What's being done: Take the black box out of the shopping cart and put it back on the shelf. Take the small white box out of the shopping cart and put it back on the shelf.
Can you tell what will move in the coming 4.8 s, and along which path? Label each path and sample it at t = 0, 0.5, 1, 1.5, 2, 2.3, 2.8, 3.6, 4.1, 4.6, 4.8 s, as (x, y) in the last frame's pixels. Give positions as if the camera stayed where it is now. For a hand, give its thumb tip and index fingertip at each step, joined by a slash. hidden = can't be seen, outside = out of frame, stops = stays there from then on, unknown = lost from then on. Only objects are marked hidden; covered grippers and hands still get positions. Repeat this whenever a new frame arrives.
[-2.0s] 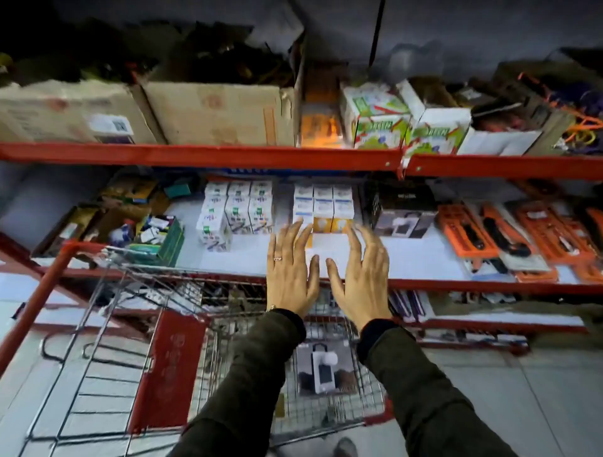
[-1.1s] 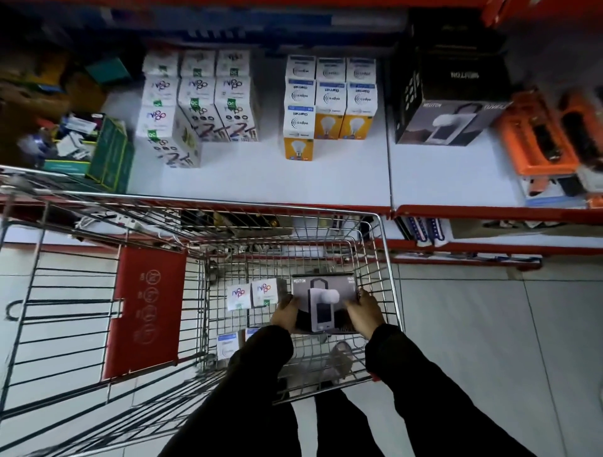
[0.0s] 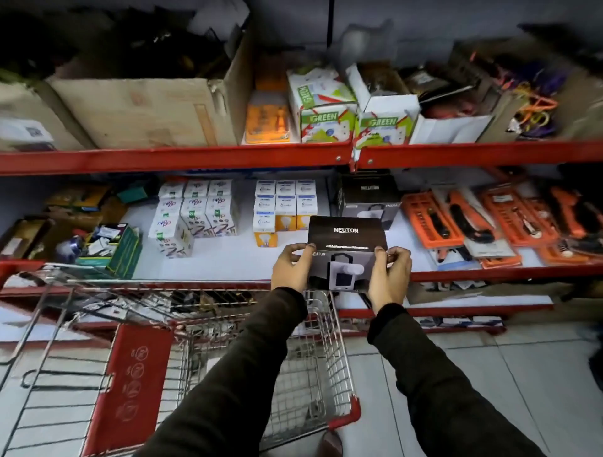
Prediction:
black Neuton box: (346, 253) (377, 239) (374, 237) (384, 237) stops
small white Nigo box: (218, 363) (218, 363) (218, 363) (218, 363) (218, 363) (218, 363) (212, 363) (182, 276) (197, 240) stops
small white Nigo box: (230, 355) (230, 355) (230, 355) (230, 355) (230, 355) (230, 355) (225, 355) (204, 275) (214, 236) stops
left hand: (312, 244)/(311, 249) (354, 243)/(349, 240) (352, 241)/(338, 233) (285, 277)/(290, 260) (214, 347)/(217, 327) (218, 384)/(221, 349) (207, 378)/(214, 347) (184, 291)/(178, 257) (191, 248)/(194, 222) (182, 244)/(192, 221) (186, 246)/(191, 222)
right hand: (380, 251)/(384, 256) (411, 245)/(412, 245) (408, 238)/(422, 235) (321, 274)/(327, 259) (253, 344)/(254, 327) (248, 369)/(240, 344) (238, 375)/(237, 343) (202, 294)/(213, 258) (216, 249)/(218, 222) (225, 243)/(218, 225) (221, 244)/(217, 225)

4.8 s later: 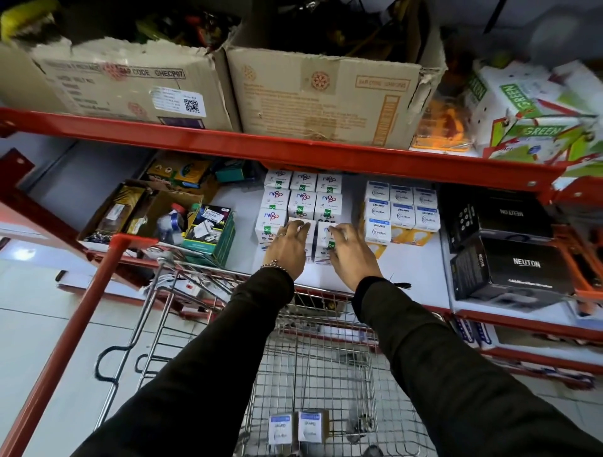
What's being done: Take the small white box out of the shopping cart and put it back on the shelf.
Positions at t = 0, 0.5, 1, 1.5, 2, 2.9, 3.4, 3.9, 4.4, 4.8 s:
white, blue and orange bulb box: (281, 428) (281, 428) (287, 429) (293, 417) (342, 356) (416, 249) (415, 245) (401, 244) stops
white, blue and orange bulb box: (313, 426) (313, 426) (308, 426) (316, 415) (370, 362) (436, 252) (437, 248) (427, 248) (430, 240) (429, 242)
left hand: (299, 248)/(305, 221) (302, 331)/(307, 308) (284, 450)/(288, 398) (291, 426)/(292, 392) (338, 370)/(338, 345) (407, 257)/(415, 236) (419, 247)/(406, 236) (404, 240)/(399, 262) (406, 234)/(399, 251) (384, 246)/(393, 265)
right hand: (337, 252)/(333, 229) (333, 333)/(329, 308) (310, 428)/(307, 397) (323, 422)/(316, 392) (363, 382)/(371, 346) (434, 268)/(437, 237) (436, 256)/(450, 231) (429, 251)/(421, 255) (431, 247)/(431, 250) (421, 258)/(419, 262)

